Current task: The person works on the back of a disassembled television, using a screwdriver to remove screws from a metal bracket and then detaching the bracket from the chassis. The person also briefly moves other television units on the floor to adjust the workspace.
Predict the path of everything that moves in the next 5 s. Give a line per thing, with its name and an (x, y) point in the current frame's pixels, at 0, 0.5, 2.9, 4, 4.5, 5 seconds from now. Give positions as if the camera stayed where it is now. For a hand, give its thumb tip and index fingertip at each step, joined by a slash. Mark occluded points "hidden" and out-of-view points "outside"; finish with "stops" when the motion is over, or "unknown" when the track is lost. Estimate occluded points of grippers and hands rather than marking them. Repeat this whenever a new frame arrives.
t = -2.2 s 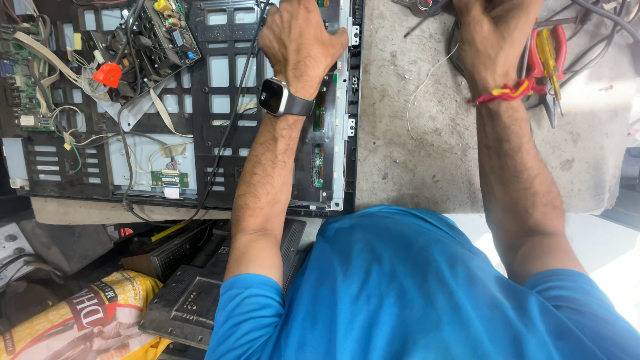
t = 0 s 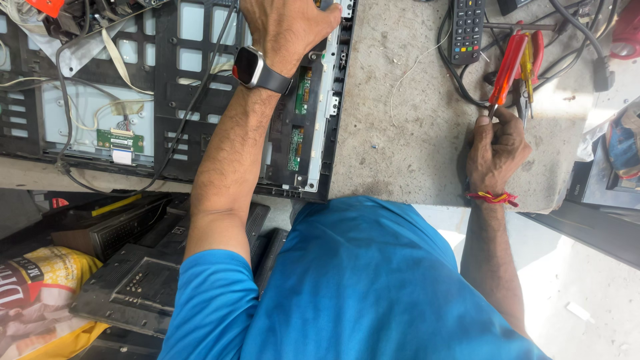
red-handled screwdriver: (506, 72) (504, 74) (508, 155) (399, 158) (398, 158) (384, 162)
long black bracket with green circuit board and orange connectors: (303, 110) (287, 106) (301, 144) stops
left hand: (336, 2)/outside (319, 13)/outside (282, 159)/(249, 123) (326, 171)/(255, 155) stops
right hand: (486, 117)/(491, 111) (482, 118)/(490, 111) (529, 128)/(532, 115) (344, 164)/(360, 156) (346, 164)/(362, 156) (328, 170)/(325, 165)

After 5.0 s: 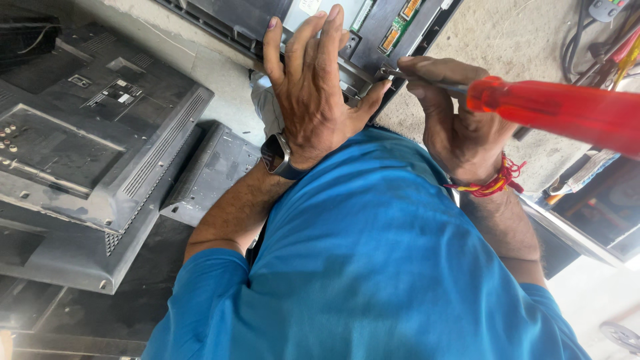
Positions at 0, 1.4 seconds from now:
red-handled screwdriver: (530, 104) (379, 143)
left hand: (385, 78)/(331, 16) (369, 100)/(311, 18)
right hand: (417, 82)/(439, 75) (376, 102)/(404, 82)

